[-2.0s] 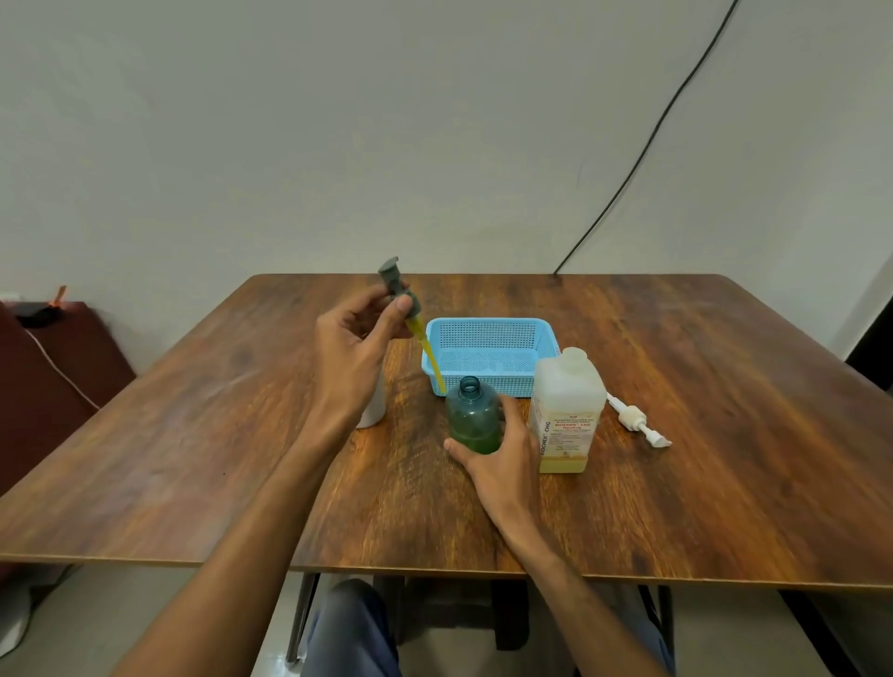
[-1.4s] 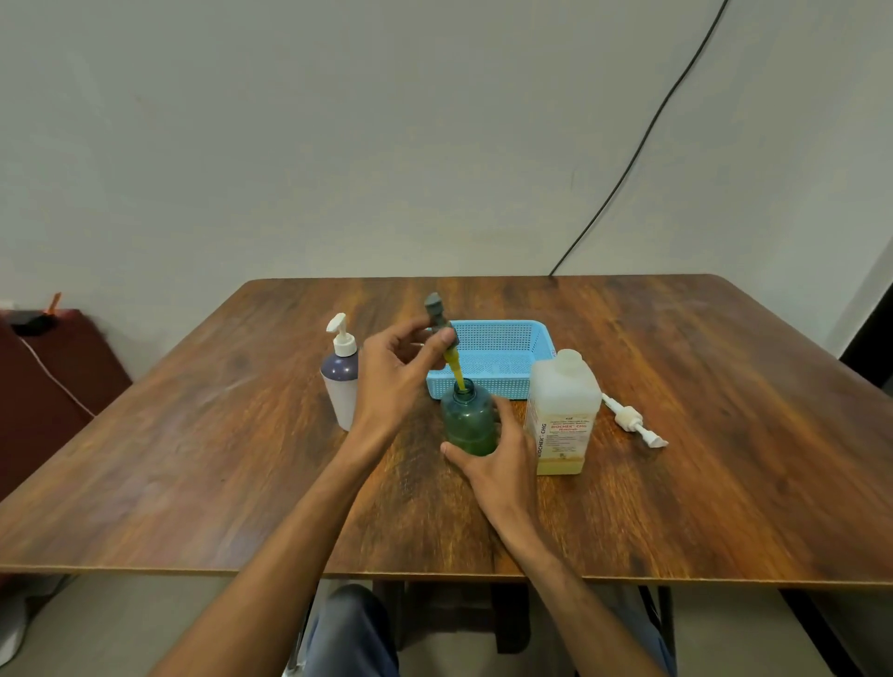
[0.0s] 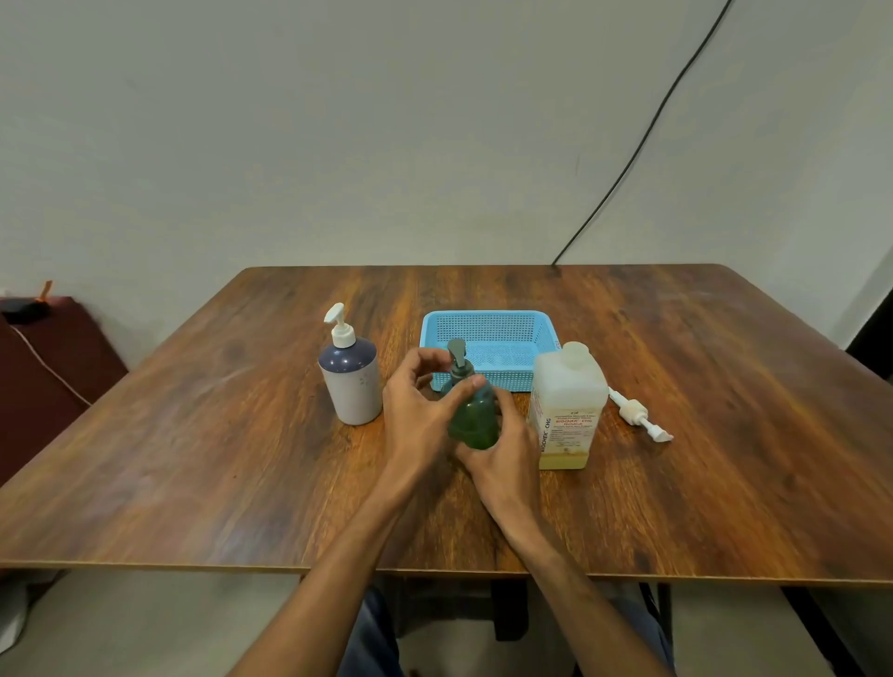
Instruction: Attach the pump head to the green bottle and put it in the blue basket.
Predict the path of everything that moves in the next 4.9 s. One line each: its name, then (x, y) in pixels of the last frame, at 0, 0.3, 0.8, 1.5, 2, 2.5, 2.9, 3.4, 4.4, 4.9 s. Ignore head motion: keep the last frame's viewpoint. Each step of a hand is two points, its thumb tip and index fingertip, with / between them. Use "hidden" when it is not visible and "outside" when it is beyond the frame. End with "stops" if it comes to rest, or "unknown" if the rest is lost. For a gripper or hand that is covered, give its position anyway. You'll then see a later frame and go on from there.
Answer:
dark green pump head: (460, 362) (466, 360) (466, 363) (472, 362) (465, 362) (450, 361) (451, 362) (448, 269) (455, 297) (448, 299)
green bottle: (474, 416) (477, 415) (479, 416) (479, 415) (471, 413) (458, 413) (449, 415) (447, 321) (452, 333) (447, 333)
left hand: (480, 376)/(453, 355) (472, 377)/(461, 345) (486, 379)/(460, 354) (471, 378)/(465, 350) (465, 382)/(460, 359) (465, 384)/(450, 349) (466, 427)/(439, 377) (463, 327)/(435, 292) (467, 345)/(444, 317) (456, 346)/(437, 312)
right hand: (443, 434)/(481, 380) (450, 431)/(481, 383) (457, 433)/(486, 379) (448, 432)/(480, 383) (441, 434)/(479, 380) (431, 433)/(464, 383) (435, 476)/(469, 392) (434, 458)/(459, 392) (441, 442)/(451, 395) (442, 440)/(451, 395)

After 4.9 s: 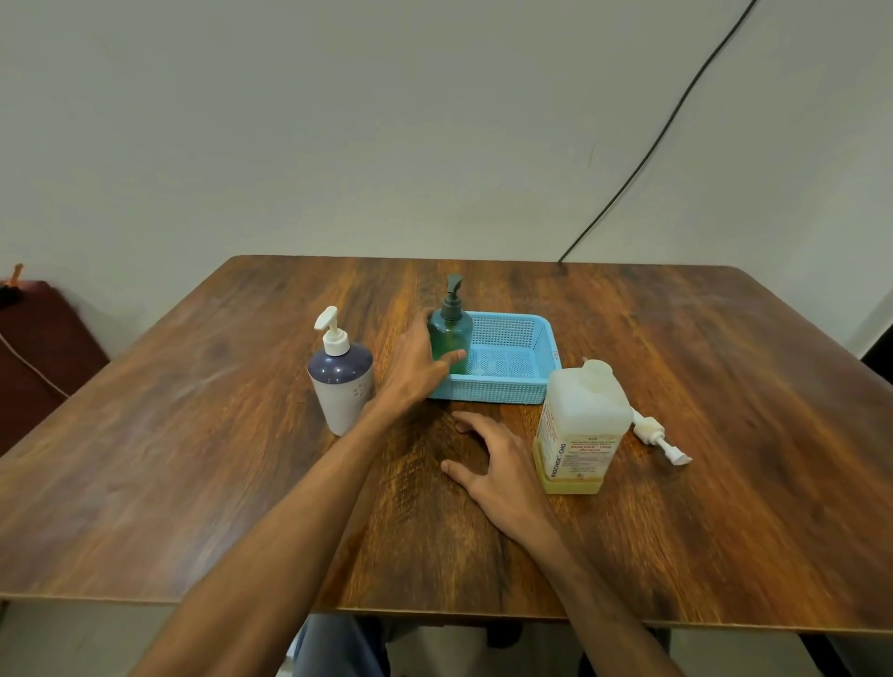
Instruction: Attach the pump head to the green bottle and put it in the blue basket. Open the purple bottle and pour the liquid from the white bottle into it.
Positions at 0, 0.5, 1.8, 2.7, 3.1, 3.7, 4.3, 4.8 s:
purple bottle with pale label: (342, 387) (342, 387) (357, 388) (455, 432) (453, 433) stops
white pump head with thin tube: (335, 339) (335, 339) (351, 338) (450, 384) (449, 381) (447, 382) (449, 377) (408, 311)
left hand: (459, 353)/(439, 314) (457, 354)/(440, 311) (396, 395)/(339, 352) (438, 394)/(445, 357) (458, 396)/(439, 373) (470, 394)/(452, 358) (451, 387)/(453, 363) (426, 323)/(405, 296)
right hand: (443, 458)/(454, 407) (443, 460)/(454, 410) (446, 453)/(455, 407) (422, 475)/(460, 394) (420, 473)/(462, 393) (422, 473)/(458, 394) (421, 475)/(458, 395) (419, 481)/(458, 400)

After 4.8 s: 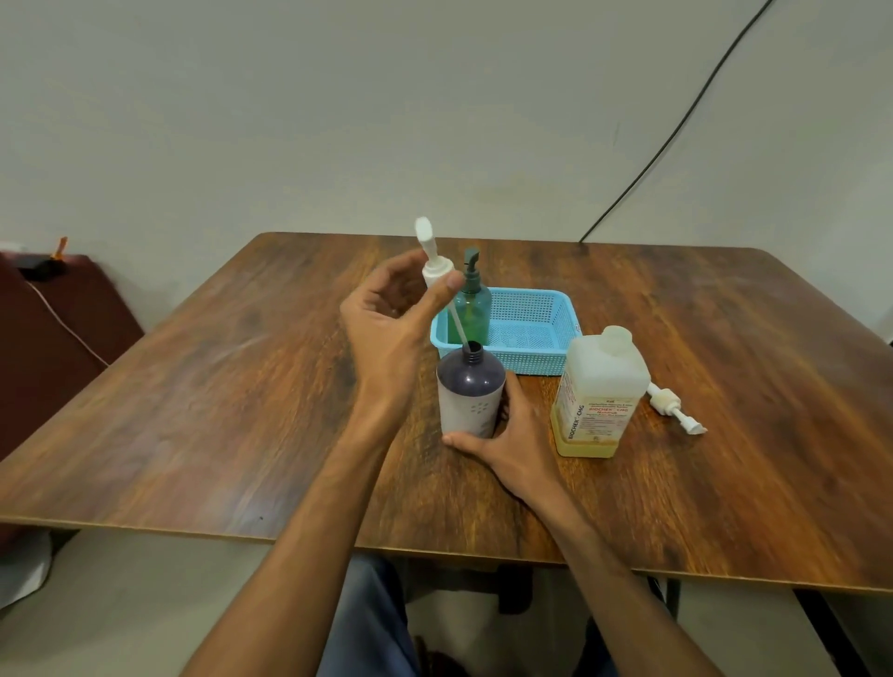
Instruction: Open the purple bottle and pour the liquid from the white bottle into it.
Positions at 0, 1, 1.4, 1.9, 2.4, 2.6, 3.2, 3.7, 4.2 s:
purple bottle with pale label: (470, 394) (470, 393) (469, 392) (469, 394) (483, 383) (498, 376) stops
white pump head with thin tube: (438, 271) (390, 418) (393, 420) (377, 418) stops
square white labelled bottle: (599, 392) (599, 392) (599, 392) (599, 392) (601, 388) (602, 387) (601, 353) (594, 341) (599, 338)
left hand: (455, 283)/(435, 257) (405, 417)/(397, 407) (419, 419)/(402, 407) (482, 424)/(436, 355) (521, 407)/(462, 345) (537, 402)/(478, 344) (534, 395)/(481, 335) stops
right hand: (442, 438)/(480, 364) (443, 439)/(480, 368) (438, 442)/(482, 362) (521, 444)/(543, 402) (553, 408)/(650, 363) (552, 408)/(620, 357) (601, 398)/(622, 312) (613, 391)/(609, 299) (625, 395)/(610, 299)

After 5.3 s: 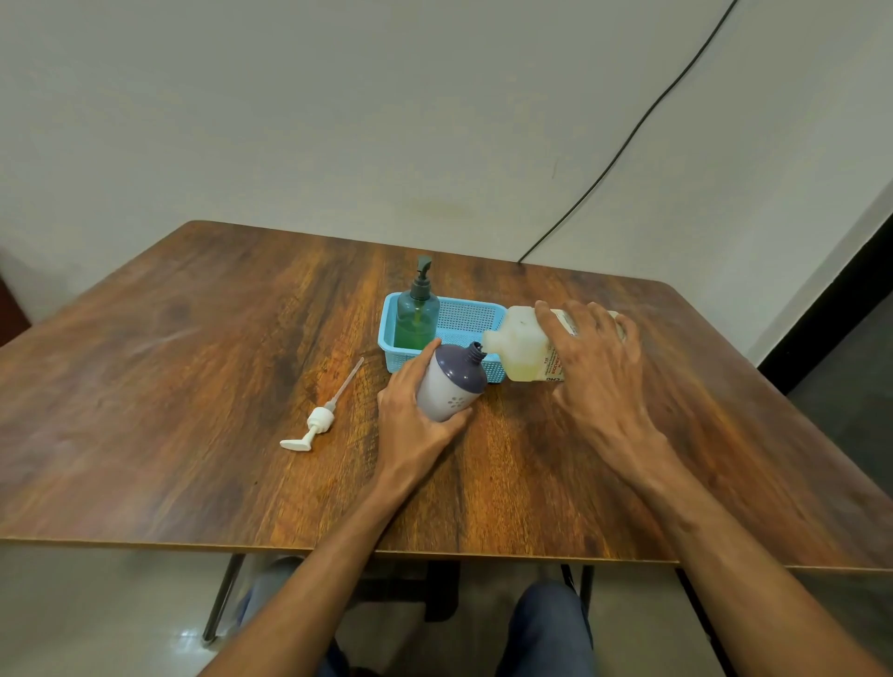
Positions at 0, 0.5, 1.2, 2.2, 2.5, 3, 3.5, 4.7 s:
right hand: (559, 391)/(549, 307) (560, 386)/(549, 303) (559, 390)/(548, 305) (559, 383)/(545, 301) (559, 383)/(545, 302) (556, 383)/(545, 300) (558, 385)/(546, 301) (554, 373)/(541, 293)

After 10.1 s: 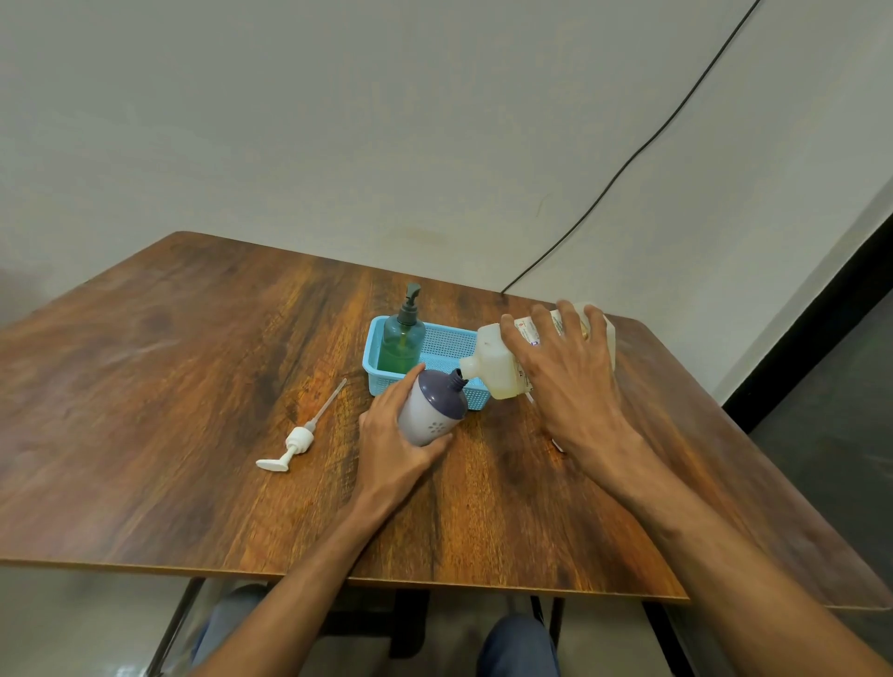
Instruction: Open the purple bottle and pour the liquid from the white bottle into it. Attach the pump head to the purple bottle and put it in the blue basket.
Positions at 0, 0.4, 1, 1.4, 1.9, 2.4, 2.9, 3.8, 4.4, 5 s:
white pump head with thin tube: (300, 440) (300, 440) (300, 440) (300, 440) (300, 440) (300, 440) (300, 440) (300, 440) (306, 425) (365, 329)
square white labelled bottle: (522, 353) (522, 352) (521, 351) (522, 354) (512, 382) (510, 415) stops
left hand: (454, 430)/(418, 364) (454, 430)/(417, 366) (454, 431)/(415, 367) (455, 431)/(416, 365) (457, 430)/(416, 363) (464, 436)/(420, 375) (464, 435)/(419, 377) (350, 445)/(324, 398) (316, 436)/(306, 408) (383, 338)/(365, 319)
right hand: (538, 388)/(521, 323) (537, 388)/(522, 323) (536, 384)/(519, 317) (539, 386)/(520, 320) (525, 423)/(527, 344) (473, 444)/(524, 391) (463, 449)/(520, 399) (398, 471)/(457, 420) (394, 442)/(459, 402) (394, 438)/(459, 403)

